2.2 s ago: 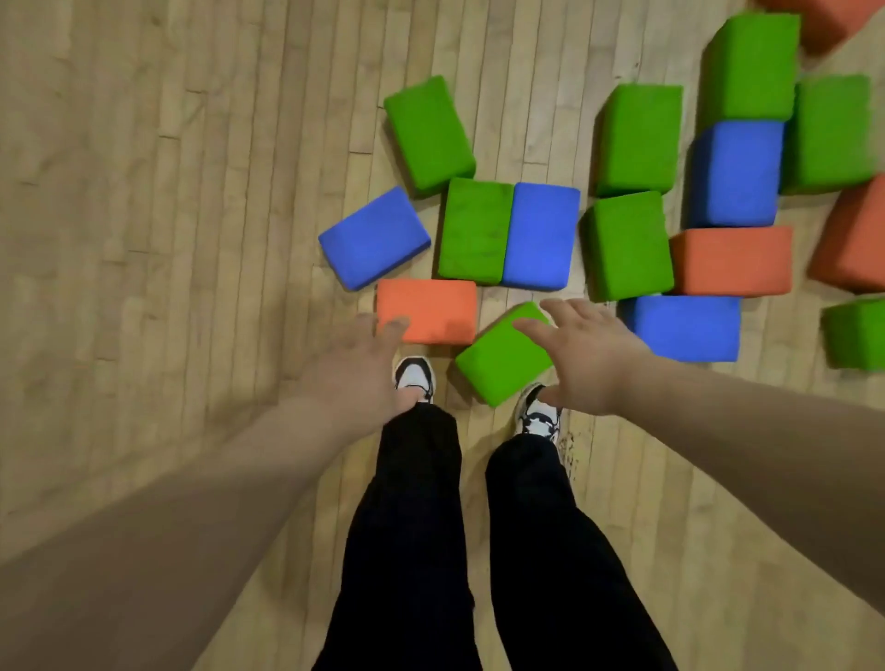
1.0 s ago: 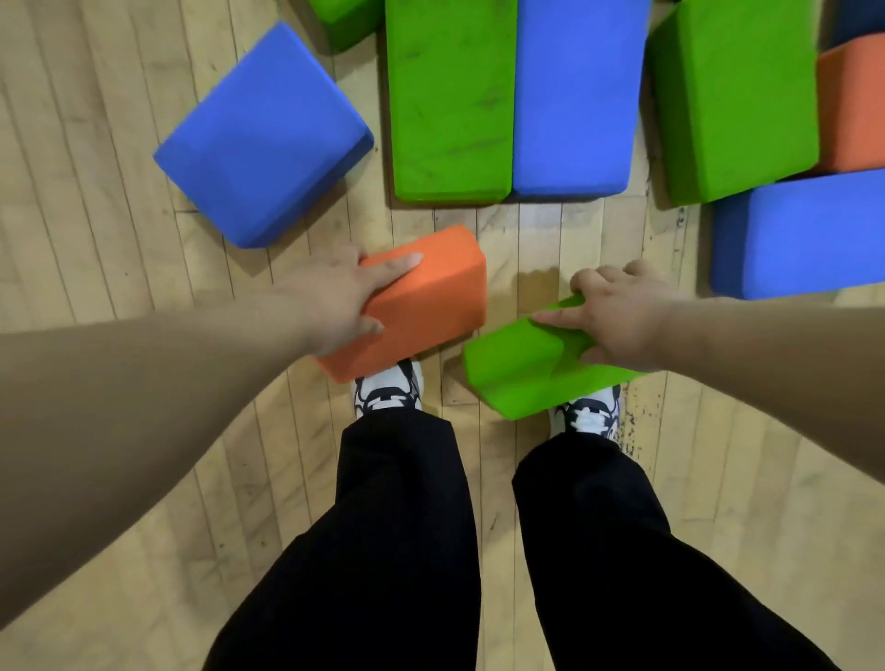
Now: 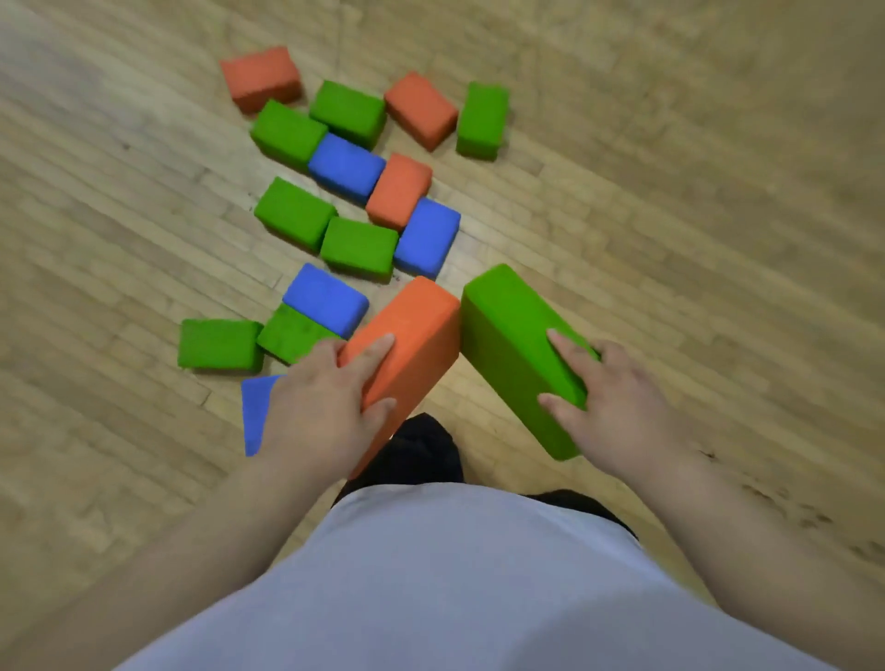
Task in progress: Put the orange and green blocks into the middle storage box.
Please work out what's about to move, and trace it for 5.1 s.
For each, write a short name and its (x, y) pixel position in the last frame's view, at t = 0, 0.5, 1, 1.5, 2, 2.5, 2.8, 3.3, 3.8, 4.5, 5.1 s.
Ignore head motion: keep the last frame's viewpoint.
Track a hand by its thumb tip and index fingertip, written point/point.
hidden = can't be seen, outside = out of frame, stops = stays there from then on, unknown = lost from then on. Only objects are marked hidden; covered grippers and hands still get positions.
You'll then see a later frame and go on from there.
orange foam block: (402, 364) (823, 533) outside outside outside outside outside outside outside outside outside
green foam block: (523, 357) outside outside outside outside outside outside outside outside outside outside
left hand: (395, 402)/(383, 334) (836, 566)/(865, 492) outside outside outside outside outside outside outside outside outside
right hand: (544, 389)/(558, 323) outside outside outside outside outside outside outside outside outside outside

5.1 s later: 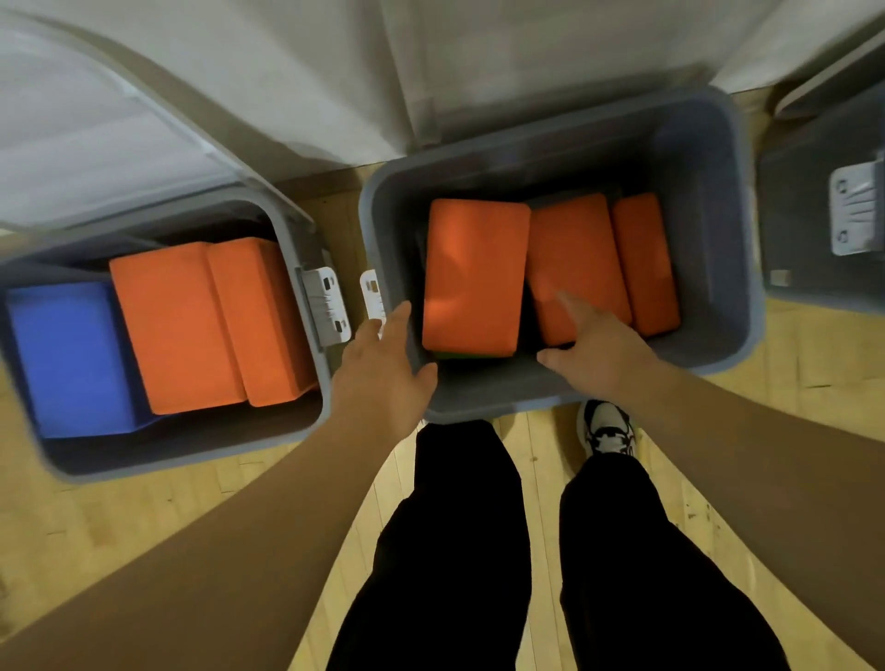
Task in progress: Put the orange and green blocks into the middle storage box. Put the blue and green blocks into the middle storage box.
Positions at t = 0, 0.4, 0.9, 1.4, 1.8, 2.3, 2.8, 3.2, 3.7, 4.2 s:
left hand: (432, 361)/(401, 298) (472, 529)/(449, 386) outside unknown
right hand: (543, 351)/(563, 288) (694, 590)/(765, 460) outside outside outside outside outside outside outside outside

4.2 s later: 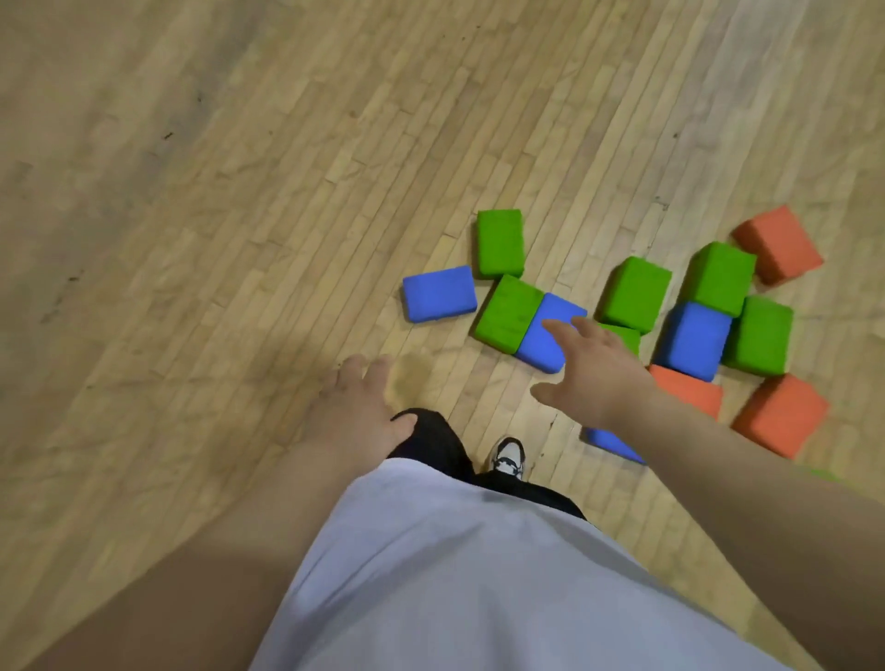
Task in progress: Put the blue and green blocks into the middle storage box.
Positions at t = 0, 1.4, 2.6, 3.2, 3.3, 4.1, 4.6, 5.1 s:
blue foam block: (440, 293) (443, 297) (447, 413) outside outside outside outside hidden
green foam block: (499, 242) (482, 237) (551, 315) outside outside outside outside outside
left hand: (411, 414)/(388, 354) (441, 293)/(447, 269) (489, 421)/(429, 377) outside outside outside unknown
right hand: (533, 388)/(549, 319) (486, 262)/(505, 238) (604, 317)/(553, 272) outside outside outside outside outside

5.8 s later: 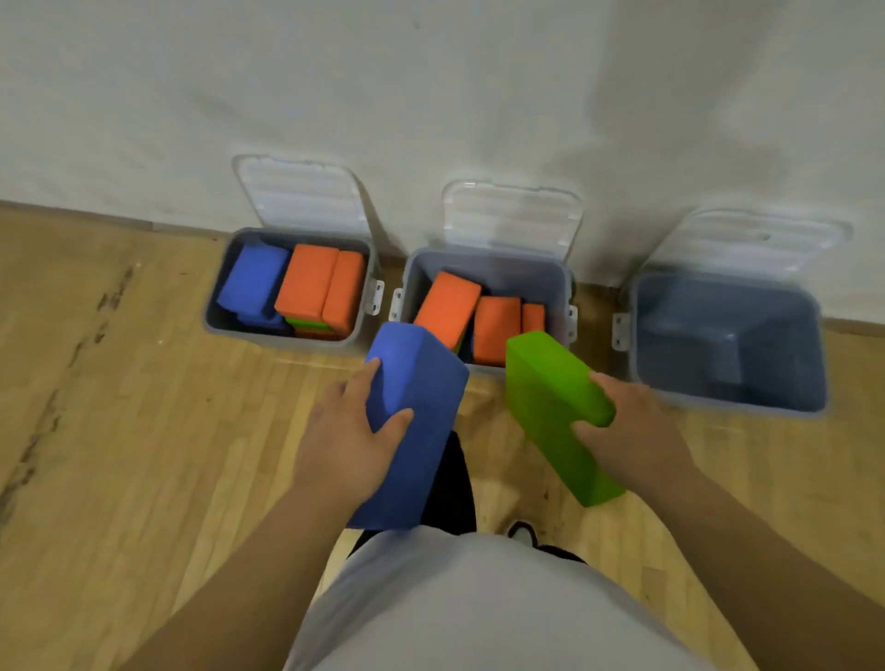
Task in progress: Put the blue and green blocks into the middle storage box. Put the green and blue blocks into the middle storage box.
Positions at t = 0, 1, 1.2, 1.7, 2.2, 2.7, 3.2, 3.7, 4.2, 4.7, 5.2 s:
blue foam block: (409, 419) (468, 331) (470, 331) (495, 308) (503, 314) stops
green foam block: (560, 412) (541, 316) (534, 302) (546, 312) stops
left hand: (404, 405)/(369, 354) (468, 318)/(456, 299) (467, 318)/(453, 300) (480, 307)/(470, 293) (453, 322)/(450, 300) (450, 357)/(475, 314) outside outside outside unknown
right hand: (573, 421)/(590, 371) (528, 343)/(553, 318) (522, 316)/(547, 294) (505, 320)/(519, 298) (502, 333)/(517, 318) (505, 421)/(550, 409) outside outside outside unknown

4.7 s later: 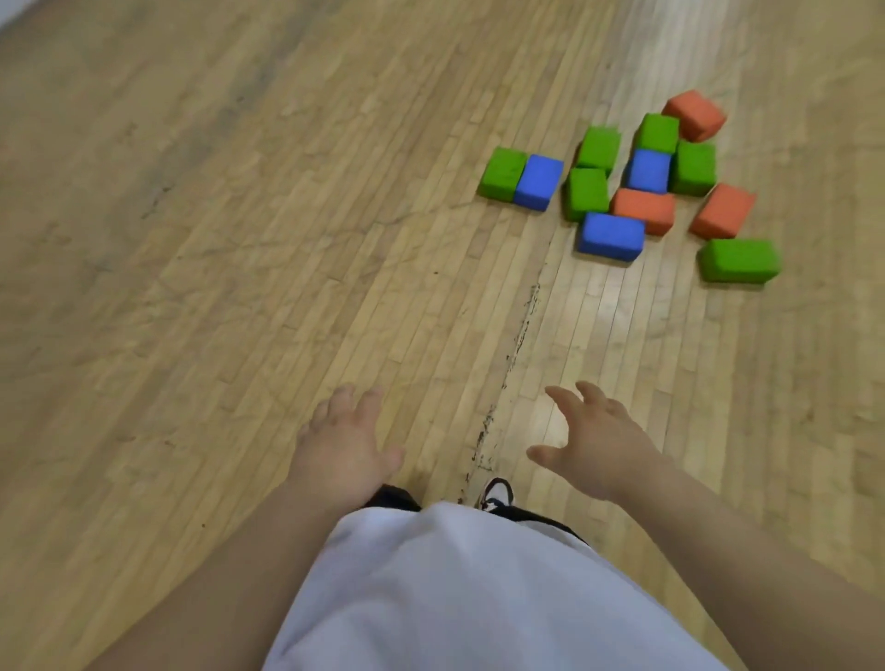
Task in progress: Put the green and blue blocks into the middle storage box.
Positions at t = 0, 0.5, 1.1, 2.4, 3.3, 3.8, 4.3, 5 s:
scuffed green foam block: (502, 174) (502, 174) (502, 174) (511, 155) (551, 112) (508, 264) outside outside
blue foam block: (538, 181) (538, 181) (538, 181) (537, 188) (509, 155) (394, 320) (322, 592) outside
left hand: (403, 441)/(375, 380) (474, 230)/(457, 193) (526, 56)/(517, 34) (516, 146)/(520, 138) (543, 99)/(581, 110) (503, 234)/(579, 266) (538, 644)/outside unknown
right hand: (527, 446)/(552, 382) (571, 231)/(596, 202) (587, 58)/(606, 45) (540, 172)/(545, 163) (525, 131)/(566, 149) (389, 277)/(415, 339) (301, 580)/outside outside

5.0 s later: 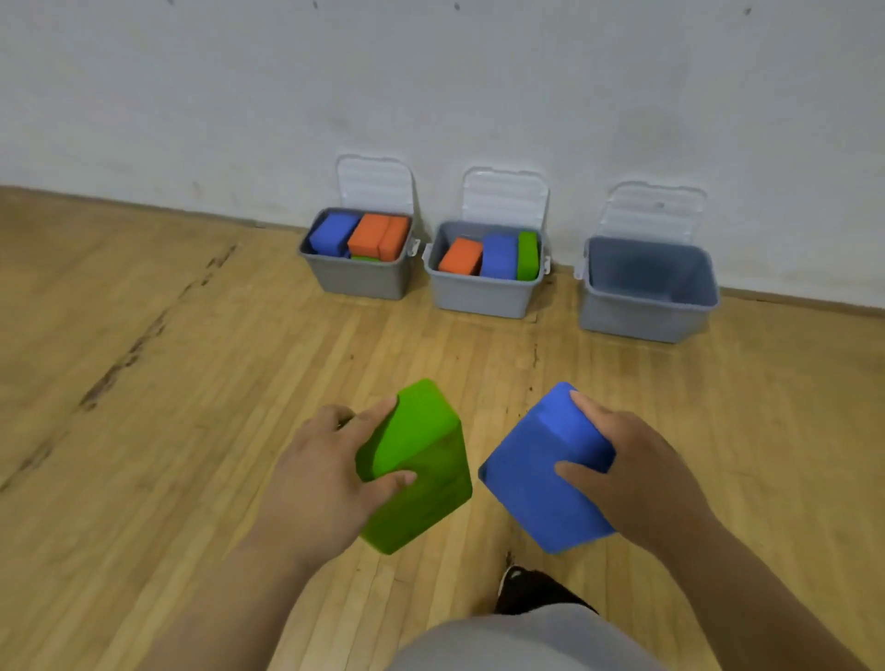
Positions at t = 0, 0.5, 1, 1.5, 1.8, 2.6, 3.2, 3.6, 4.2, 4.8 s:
scuffed green foam block: (415, 465) (374, 247) (405, 164) (448, 180) (459, 235) (458, 259) (463, 247) (463, 247) (463, 247) hidden
blue foam block: (549, 469) (460, 261) (468, 194) (500, 192) (498, 242) (499, 263) (499, 257) (499, 257) (499, 257) hidden
left hand: (412, 470)/(384, 387) (371, 245)/(357, 211) (404, 159)/(408, 137) (449, 166)/(449, 165) (465, 222)/(471, 219) (460, 242)/(467, 238) (459, 218)/(463, 207) (461, 183)/(483, 170) (449, 313)/(501, 317) (521, 540)/(579, 628)
right hand: (564, 464)/(575, 390) (465, 252)/(473, 213) (470, 178)/(486, 155) (497, 175)/(500, 167) (497, 224)/(496, 219) (486, 245)/(494, 233) (475, 229)/(495, 226) (479, 203)/(510, 213) (418, 362)/(446, 410) (393, 570)/(343, 666)

